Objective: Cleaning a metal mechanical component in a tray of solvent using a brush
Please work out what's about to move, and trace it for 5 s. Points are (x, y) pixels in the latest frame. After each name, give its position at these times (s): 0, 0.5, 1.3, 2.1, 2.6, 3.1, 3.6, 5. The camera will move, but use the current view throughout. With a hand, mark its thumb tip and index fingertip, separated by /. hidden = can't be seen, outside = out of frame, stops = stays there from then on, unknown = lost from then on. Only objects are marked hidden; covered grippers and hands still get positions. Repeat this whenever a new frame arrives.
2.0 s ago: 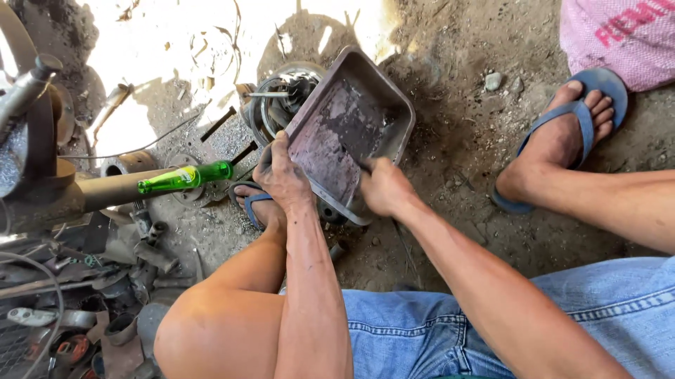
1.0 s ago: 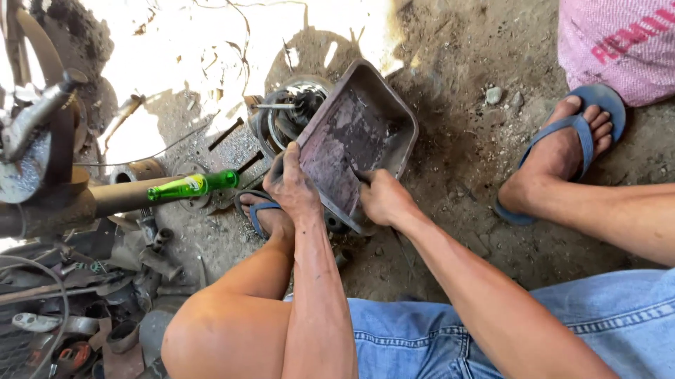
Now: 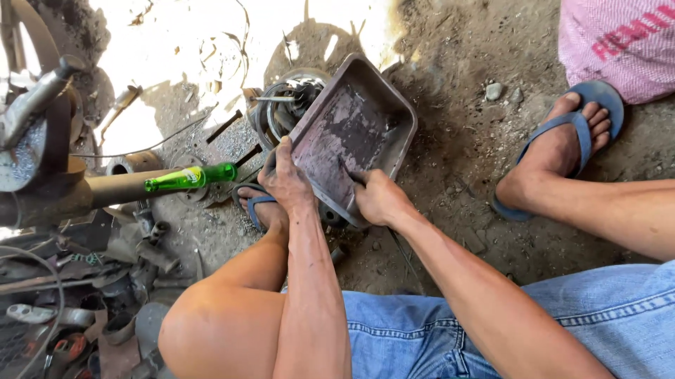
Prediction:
long thin metal scraper: (393, 233) (393, 225) (397, 233) (401, 230) (403, 222) (401, 226) (409, 234) (414, 225)
right hand: (348, 187)/(347, 187) (360, 179)/(356, 176) (361, 193)/(356, 192) (363, 190)/(362, 193) (366, 184)/(371, 182) (367, 187)/(369, 184) (365, 178)/(363, 179) (362, 187)/(355, 182)

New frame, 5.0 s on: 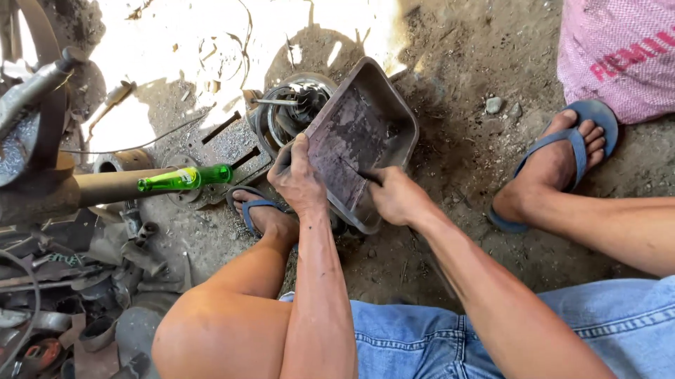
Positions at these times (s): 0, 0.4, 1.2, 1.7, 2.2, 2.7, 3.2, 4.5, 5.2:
long thin metal scraper: (416, 234) (402, 210) (415, 225) (405, 246) (414, 245) (412, 226) (418, 231) (409, 221) (404, 203)
right hand: (365, 194)/(357, 189) (365, 163)/(362, 158) (365, 183)/(363, 181) (368, 181)/(366, 180) (367, 207)/(368, 209) (373, 183)/(373, 181) (363, 184)/(367, 186) (361, 178)/(354, 172) (361, 167)/(357, 164)

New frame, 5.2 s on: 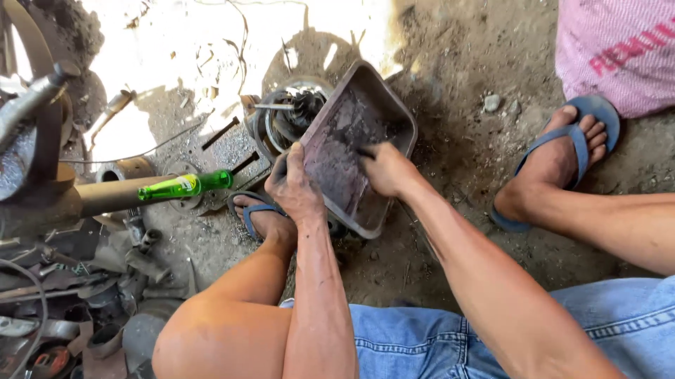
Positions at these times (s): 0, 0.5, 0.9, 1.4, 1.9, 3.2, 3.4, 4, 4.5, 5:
long thin metal scraper: (403, 206) (397, 198) (410, 220) (407, 220) (407, 205) (381, 226) (386, 211) (386, 222) (381, 200) (386, 224)
left hand: (301, 145)/(308, 151) (299, 140)/(306, 145) (296, 142)/(303, 148) (294, 145)/(301, 157) (294, 150)/(302, 156) (308, 143)/(309, 144) (303, 146)/(306, 145) (312, 149)/(315, 154) (315, 153)/(319, 156) (305, 152)/(312, 157)
right hand: (358, 171)/(354, 168) (354, 156)/(346, 152) (353, 172)/(342, 170) (358, 150)/(347, 148) (356, 156)/(347, 153) (337, 176)/(338, 167) (338, 151)/(344, 150) (344, 160)/(349, 160) (350, 142)/(348, 145) (340, 163)/(340, 164)

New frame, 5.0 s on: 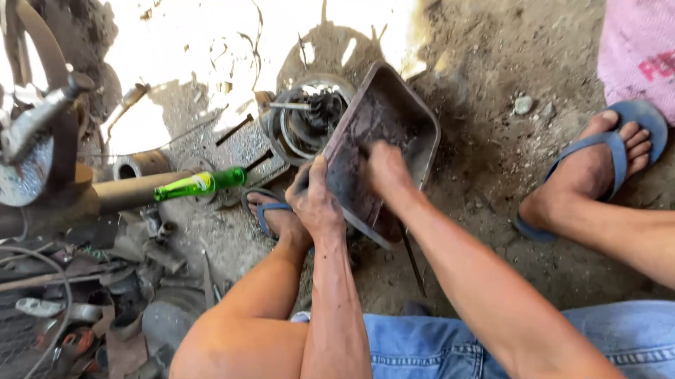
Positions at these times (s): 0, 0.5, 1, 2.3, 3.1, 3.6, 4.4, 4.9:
long thin metal scraper: (403, 230) (402, 234) (401, 218) (378, 191) (389, 188) (395, 177) (393, 201) (383, 195)
left hand: (321, 156)/(328, 162) (326, 154)/(331, 161) (326, 156)/(331, 159) (315, 147)/(322, 151) (312, 147)/(320, 150) (307, 147)/(311, 150) (309, 155)/(310, 159) (319, 155)/(324, 157)
right hand: (356, 165)/(356, 165) (355, 170)/(348, 155) (361, 152)/(364, 154) (363, 119)/(358, 114) (357, 127)/(356, 125) (355, 117)/(357, 123) (358, 136)/(353, 142) (366, 135)/(366, 134)

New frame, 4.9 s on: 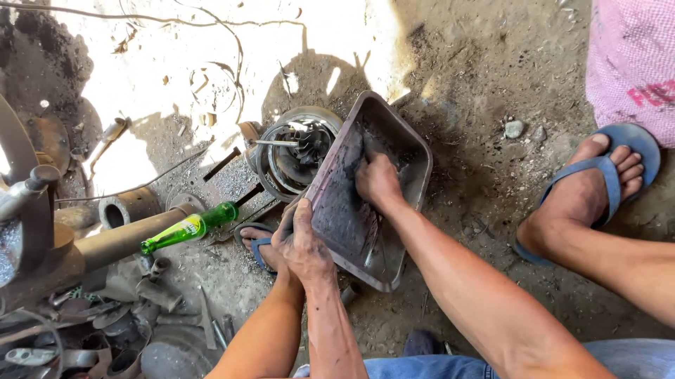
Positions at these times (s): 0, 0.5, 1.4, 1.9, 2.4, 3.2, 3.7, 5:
rectangular metal tray: (365, 189) (394, 192) (406, 177) (406, 176) (406, 178) stops
long thin metal scraper: (379, 224) (404, 221) (430, 250) (425, 276) (427, 274) (435, 270) (435, 263) (424, 229)
left hand: (309, 202)/(315, 202) (329, 206)/(332, 205) (351, 173)/(352, 167) (354, 174)/(355, 173) (346, 179)/(347, 178) stops
right hand: (356, 165)/(356, 161) (380, 160)/(382, 162) (386, 177)/(387, 169) (386, 202)/(380, 192) (385, 199)/(379, 193) (382, 191)/(376, 185) (382, 190)/(379, 186) (379, 154)/(385, 151)

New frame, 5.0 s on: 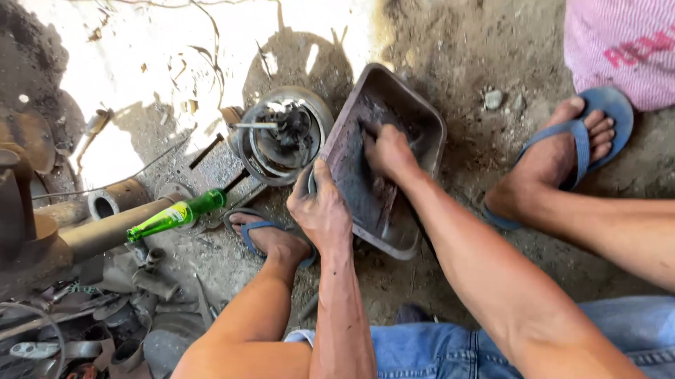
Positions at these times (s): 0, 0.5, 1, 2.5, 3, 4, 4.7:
long thin metal scraper: (409, 208) (411, 251) (412, 253) (409, 252) (408, 240) (414, 255) (422, 231)
right hand: (361, 135)/(367, 132) (354, 173)/(348, 164) (344, 177)/(341, 165) (354, 176)/(351, 170) (371, 173)/(370, 168) (370, 187)/(364, 177) (386, 162)/(384, 154)

